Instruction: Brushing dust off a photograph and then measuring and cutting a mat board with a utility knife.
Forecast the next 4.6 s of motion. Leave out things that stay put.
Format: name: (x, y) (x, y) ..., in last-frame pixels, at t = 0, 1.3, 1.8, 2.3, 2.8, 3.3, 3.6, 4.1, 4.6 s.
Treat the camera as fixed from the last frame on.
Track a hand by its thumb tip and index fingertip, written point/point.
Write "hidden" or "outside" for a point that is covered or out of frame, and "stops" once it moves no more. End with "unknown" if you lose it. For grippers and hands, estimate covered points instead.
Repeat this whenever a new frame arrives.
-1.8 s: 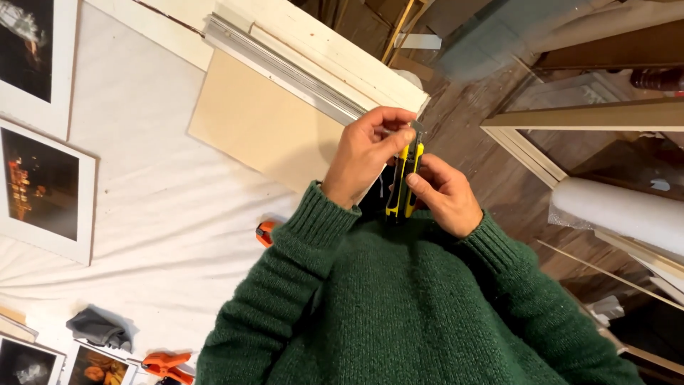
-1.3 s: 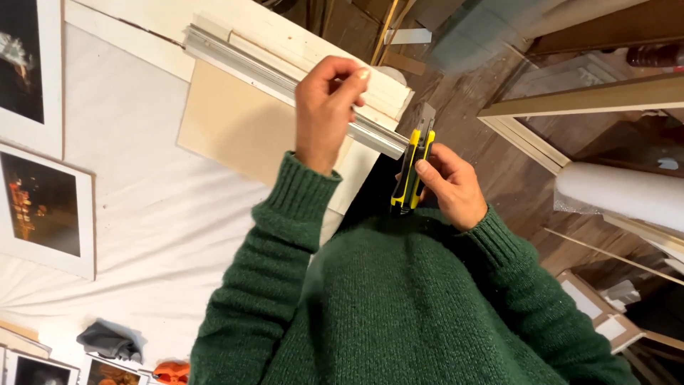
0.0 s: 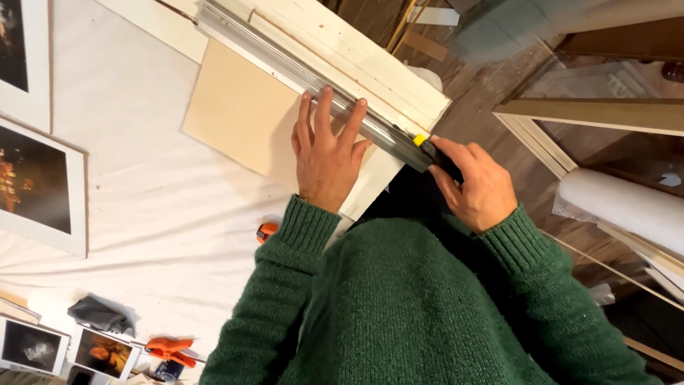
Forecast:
yellow and black utility knife: (436, 154) (433, 144) (432, 144) (437, 144) (368, 73) (345, 63) (328, 54) (311, 47) (308, 48)
long metal ruler: (312, 86) (304, 71) (304, 74) (305, 78) (299, 73) (290, 63) (286, 60) stops
left hand: (368, 145)/(363, 103) (373, 141)/(359, 98) (374, 141)/(337, 97) (380, 141)/(335, 95) (377, 141)/(359, 96) (375, 135)/(357, 99) stops
right hand: (434, 170)/(436, 138) (438, 163)/(435, 129) (439, 161)/(433, 130) (440, 162)/(437, 129) (377, 93)/(376, 59) (349, 82)/(352, 51) (338, 74)/(334, 37) (323, 68)/(317, 33) (323, 68)/(315, 32)

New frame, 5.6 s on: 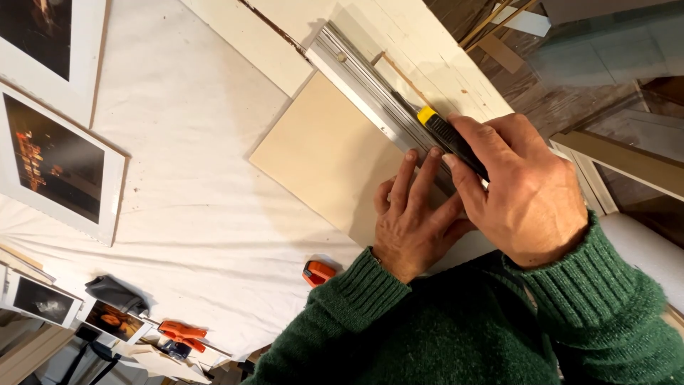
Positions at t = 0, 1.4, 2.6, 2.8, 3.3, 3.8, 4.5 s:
yellow and black utility knife: (441, 130) (441, 123) (426, 122) (426, 120) (434, 127) (562, 247) (560, 252)
beige mat board: (324, 153) (340, 162) (306, 141) stops
long metal ruler: (398, 121) (400, 116) (384, 108) (383, 107) (385, 106) (408, 136) (405, 131)
left hand: (476, 218)/(469, 181) (307, 206)/(292, 181) (440, 186)/(404, 121) (445, 188)/(404, 122) (448, 190)/(404, 121) (461, 197)/(404, 130) (463, 195)/(406, 128)
right hand: (455, 160)/(458, 116) (454, 152)/(456, 111) (441, 148)/(444, 103) (442, 145)/(443, 102) (444, 150)/(450, 109) (548, 258)/(562, 225) (548, 266)/(557, 232)

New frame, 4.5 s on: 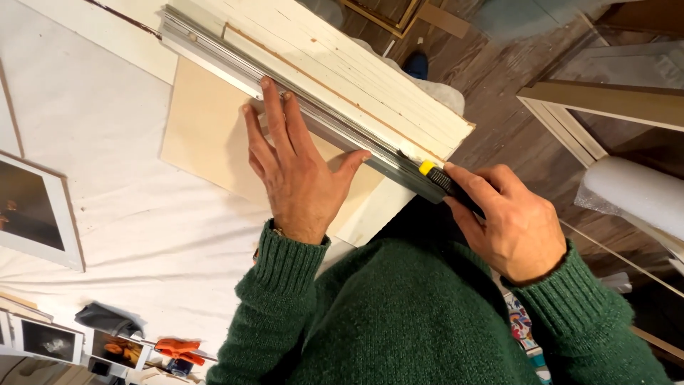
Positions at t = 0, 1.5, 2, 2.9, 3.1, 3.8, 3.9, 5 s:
yellow and black utility knife: (444, 182) (241, 94) (275, 96) (278, 294) (278, 313) stops
orange spring clamp: (256, 255) (256, 255) (256, 255) (273, 285) (277, 292) (404, 292) (419, 259) (402, 192)
long metal ruler: (305, 107) (342, 115) stops
left hand: (369, 155)/(287, 98) (330, 139)/(265, 88) (339, 145)/(266, 95) (298, 130)/(279, 97) (304, 137)/(278, 99) stops
right hand: (452, 204)/(449, 167) (289, 108)/(276, 70) (326, 114)/(323, 82) (295, 272)/(299, 269) (298, 273)/(287, 261) (398, 303)/(396, 278) (409, 274)/(405, 260) (393, 204)/(406, 201)

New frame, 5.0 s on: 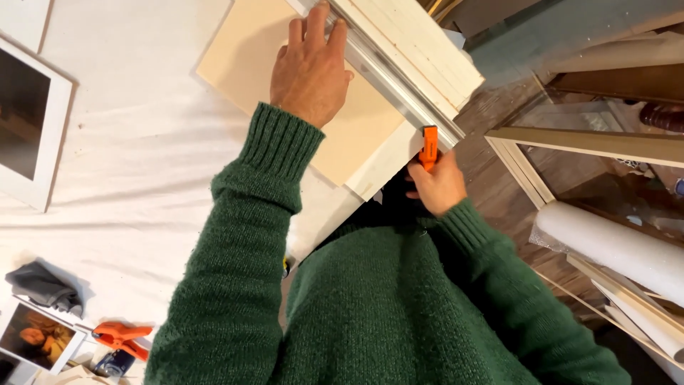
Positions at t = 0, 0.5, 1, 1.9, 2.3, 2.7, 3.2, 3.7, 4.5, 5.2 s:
yellow and black utility knife: (286, 266) hidden hidden (515, 103) outside outside outside (510, 159) outside (483, 132)
right hand: (415, 163)/(425, 165) (297, 260)/(293, 257) (278, 268)/(277, 258) (507, 119)/(508, 108) (383, 21)/outside outside outside (516, 171)/(500, 146) outside (497, 153)/(479, 118)

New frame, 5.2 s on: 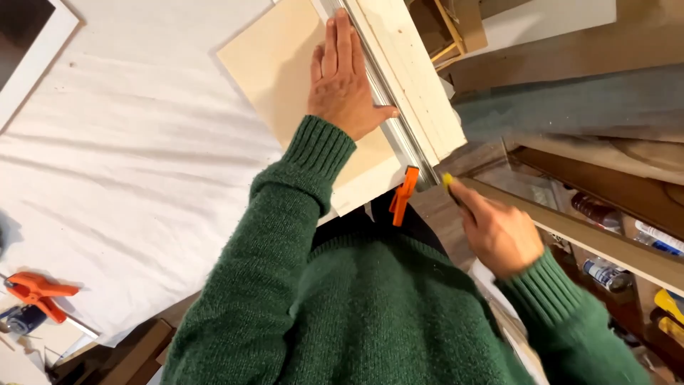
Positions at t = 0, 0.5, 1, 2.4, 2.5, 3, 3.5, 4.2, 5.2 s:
yellow and black utility knife: (455, 192) (441, 122) (367, 14) (373, 6) (370, 5) (419, 111) (474, 183) (368, 4) (453, 117)
left hand: (399, 114)/(346, 25) (397, 108)/(343, 23) (396, 108)/(344, 16) (400, 101)/(348, 10) (400, 101)/(347, 12) (398, 101)/(345, 18) (398, 101)/(346, 19) (397, 101)/(345, 11) (399, 97)/(341, 11)
right hand: (463, 213)/(454, 180) (445, 139)/(440, 109) (373, 31)/(365, 1) (378, 28)/outside (376, 25)/outside (426, 123)/(415, 101) (476, 202)/(471, 173) (375, 20)/outside (458, 136)/(455, 102)

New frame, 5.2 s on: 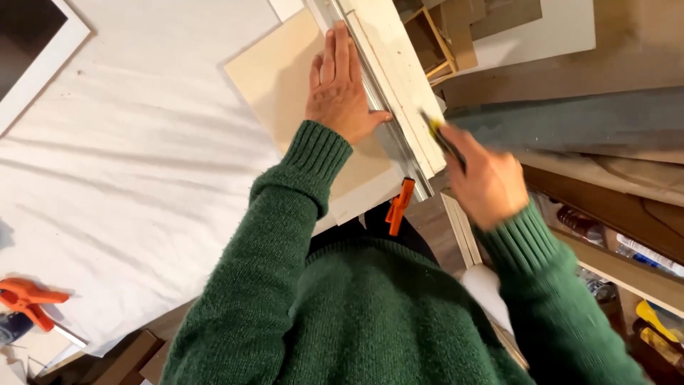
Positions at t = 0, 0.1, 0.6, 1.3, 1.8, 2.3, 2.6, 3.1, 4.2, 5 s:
yellow and black utility knife: (444, 139) (419, 97) (367, 25) (423, 146) (467, 182) (374, 28) (368, 28) (457, 198) (366, 26) (441, 195)
right hand: (448, 157)/(446, 126) (420, 112)/(418, 80) (372, 42)/(365, 9) (434, 159)/(422, 137) (471, 201)/(466, 174) (378, 45)/(374, 11) (374, 43)/(367, 14) (462, 212)/(453, 189) (370, 47)/(364, 11) (445, 213)/(440, 183)

